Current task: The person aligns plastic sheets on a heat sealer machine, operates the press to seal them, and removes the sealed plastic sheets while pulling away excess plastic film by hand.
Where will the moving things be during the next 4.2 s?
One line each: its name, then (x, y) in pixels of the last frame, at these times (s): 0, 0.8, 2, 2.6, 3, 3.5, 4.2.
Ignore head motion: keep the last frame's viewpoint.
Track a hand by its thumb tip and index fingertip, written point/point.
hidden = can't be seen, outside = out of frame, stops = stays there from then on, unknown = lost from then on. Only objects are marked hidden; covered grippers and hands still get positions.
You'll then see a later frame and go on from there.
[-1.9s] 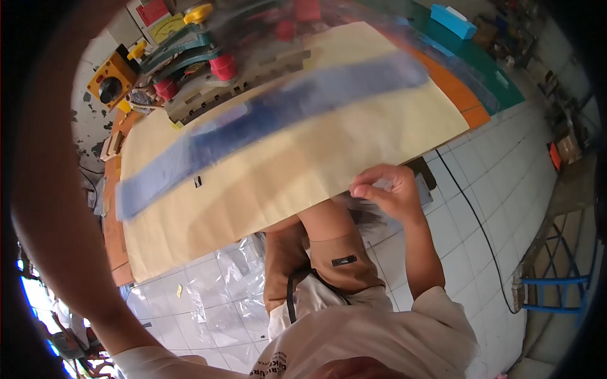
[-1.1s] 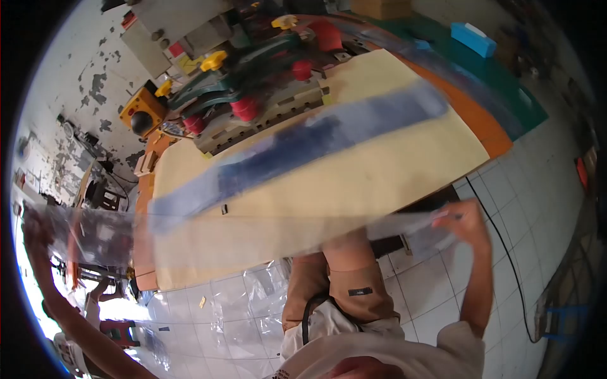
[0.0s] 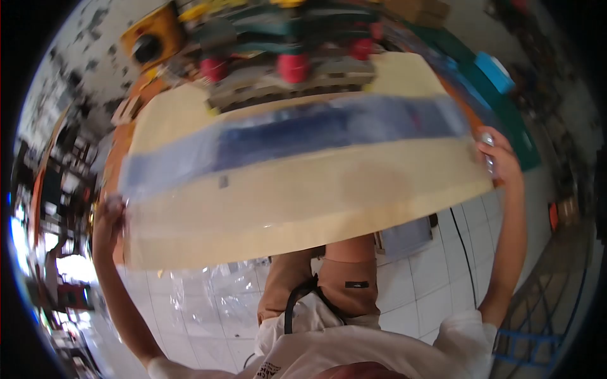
long clear plastic sheet: (299, 185) (270, 143) (312, 138) stops
long clear plastic sheet: hidden hidden hidden (449, 73) (450, 70) (462, 63) (452, 49)
left hand: (118, 206)/(118, 197) (122, 162)/(122, 162) (160, 215)/(153, 204) (153, 214)/(151, 209) (157, 209)/(157, 207) stops
right hand: (479, 143)/(478, 130) (446, 88)/(444, 80) (511, 145)/(520, 152) (485, 105)/(498, 112) (492, 93)/(498, 94) (512, 77)/(517, 80) (510, 64)/(512, 62)

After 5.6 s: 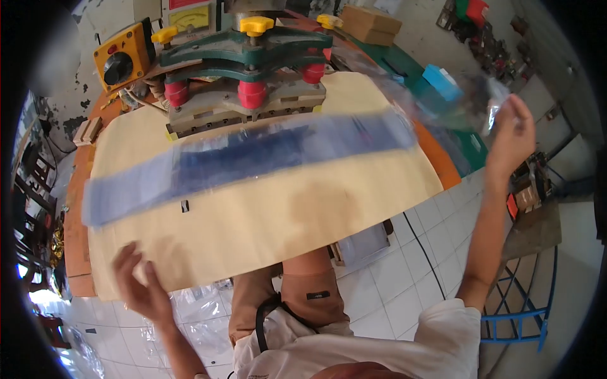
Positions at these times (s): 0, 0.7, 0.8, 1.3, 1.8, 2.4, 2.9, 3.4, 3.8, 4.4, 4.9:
long clear plastic sheet: (432, 95) (369, 131) (375, 141) (362, 153) (358, 165) (342, 167) (324, 154) (302, 161) (306, 172) (273, 197) (246, 226)
left hand: (145, 262)/(134, 249) (368, 202)/(325, 168) (367, 201)/(338, 175) (326, 200)/(298, 184) (332, 236)/(293, 212) (315, 245)/(265, 214) (264, 259)/(201, 224) (178, 271)/(121, 238) (140, 276)/(99, 243) (107, 240)/(100, 227) (108, 241)/(105, 229)
right hand: (507, 104)/(510, 96) (359, 237)/(364, 223) (361, 246)/(366, 224) (386, 224)/(388, 201) (353, 215)/(354, 196) (368, 134)/(361, 127) (403, 40)/(398, 39) (444, 45)/(440, 42) (474, 78)/(469, 75) (449, 152)/(445, 149) (447, 154)/(439, 150)

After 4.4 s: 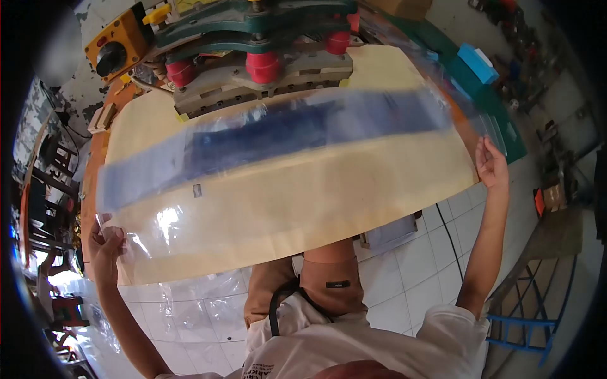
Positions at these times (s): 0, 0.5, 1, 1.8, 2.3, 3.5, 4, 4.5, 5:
long clear plastic sheet: (294, 180) (261, 210) (254, 202) (251, 160) (256, 137) (274, 137) (281, 134) (285, 130) (285, 130)
left hand: (117, 229)/(111, 216) (120, 229)/(118, 216) (128, 229)/(121, 214) (100, 220)/(97, 207) (98, 182)/(93, 166) (142, 146)/(144, 144) (132, 148)/(134, 142) (127, 156)/(126, 153) (127, 155)/(126, 152)
right hand: (487, 141)/(484, 137) (485, 143)/(476, 137) (468, 142)/(463, 134) (484, 131)/(480, 131) (442, 92)/(444, 98) (384, 89)/(384, 89) (400, 90)/(402, 81) (427, 97)/(440, 86) (424, 71)/(429, 71)

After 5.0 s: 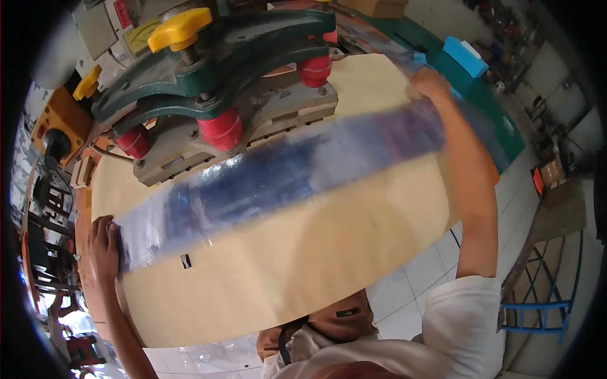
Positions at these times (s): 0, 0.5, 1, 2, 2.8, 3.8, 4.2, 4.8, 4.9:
long clear plastic sheet: hidden (441, 55) (465, 92) (278, 161) (283, 169) (232, 197) (234, 189) (250, 194) (250, 189)
left hand: (109, 227)/(107, 220) (106, 227)/(102, 215) (231, 302)/(229, 281) (88, 338)/(82, 327) (80, 301)/(76, 293) (81, 273)/(74, 256) (83, 244)/(76, 227) (92, 243)/(80, 226) (91, 243)/(82, 227)
right hand: (415, 79)/(420, 77) (504, 42)/(504, 43) (512, 79)/(505, 65) (462, 123)/(454, 112) (572, 110)/(565, 94) (453, 111)/(455, 118) (431, 89)/(441, 101) (426, 97)/(431, 93) (431, 98)/(435, 94)

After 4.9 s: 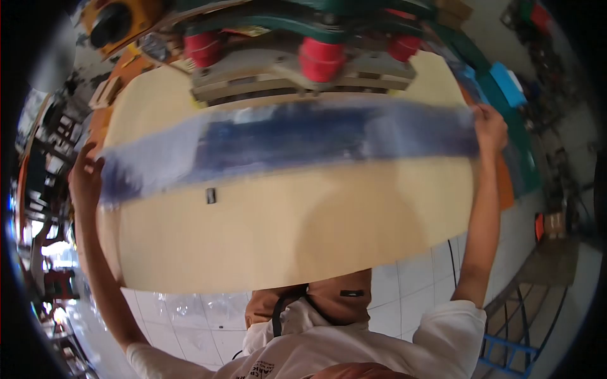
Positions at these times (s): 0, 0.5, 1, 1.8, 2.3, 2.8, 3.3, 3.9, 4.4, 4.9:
long clear plastic sheet: (289, 142) (302, 132) (300, 125) stops
long clear plastic sheet: hidden hidden hidden (465, 78) (471, 81) (497, 75) (509, 131) (498, 171) (486, 178) (461, 219)
left hand: (99, 162)/(94, 143) (93, 159)/(83, 141) (124, 206)/(118, 186) (123, 202)/(122, 195) (124, 202)/(123, 196) (123, 204)/(122, 196) (309, 305)/(310, 289) (467, 250)/(463, 220) (463, 282)/(459, 274) (355, 359)/(349, 354)
right hand: (478, 108)/(481, 107) (483, 118)/(490, 109) (481, 159)/(482, 137) (487, 122)/(501, 118) (502, 111)/(504, 110) (553, 103)/(553, 96) (538, 171)/(533, 165) (496, 223)/(474, 200) (506, 135)/(476, 129) (504, 87)/(487, 77)

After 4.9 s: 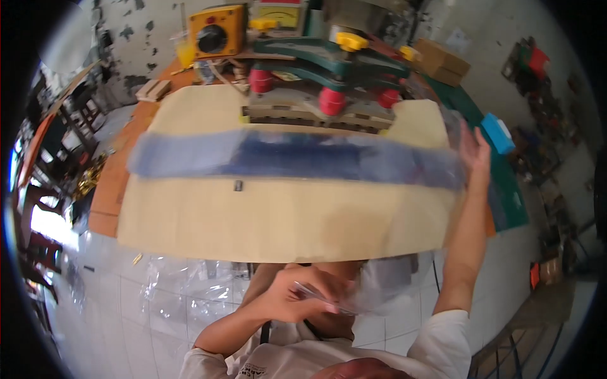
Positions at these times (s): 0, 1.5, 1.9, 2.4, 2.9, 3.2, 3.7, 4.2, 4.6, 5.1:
long clear plastic sheet: (432, 227) (320, 215) (292, 178) (295, 156) (312, 158) (316, 158) (305, 157) (316, 159) stops
left hand: (336, 310)/(330, 303) (186, 208)/(169, 162) (148, 167)/(132, 135) (143, 131)/(135, 103) (145, 140)/(137, 113) (136, 141)/(137, 106) (191, 130)/(195, 124) (192, 131)/(194, 132) stops
right hand: (477, 128)/(465, 122) (508, 194)/(506, 187) (501, 190)/(497, 184) (471, 156)/(470, 152) (459, 165)/(459, 163) (476, 167)/(489, 163) (400, 139)/(399, 134) (422, 141)/(424, 132) (467, 153)/(474, 151) (470, 175)/(459, 153)

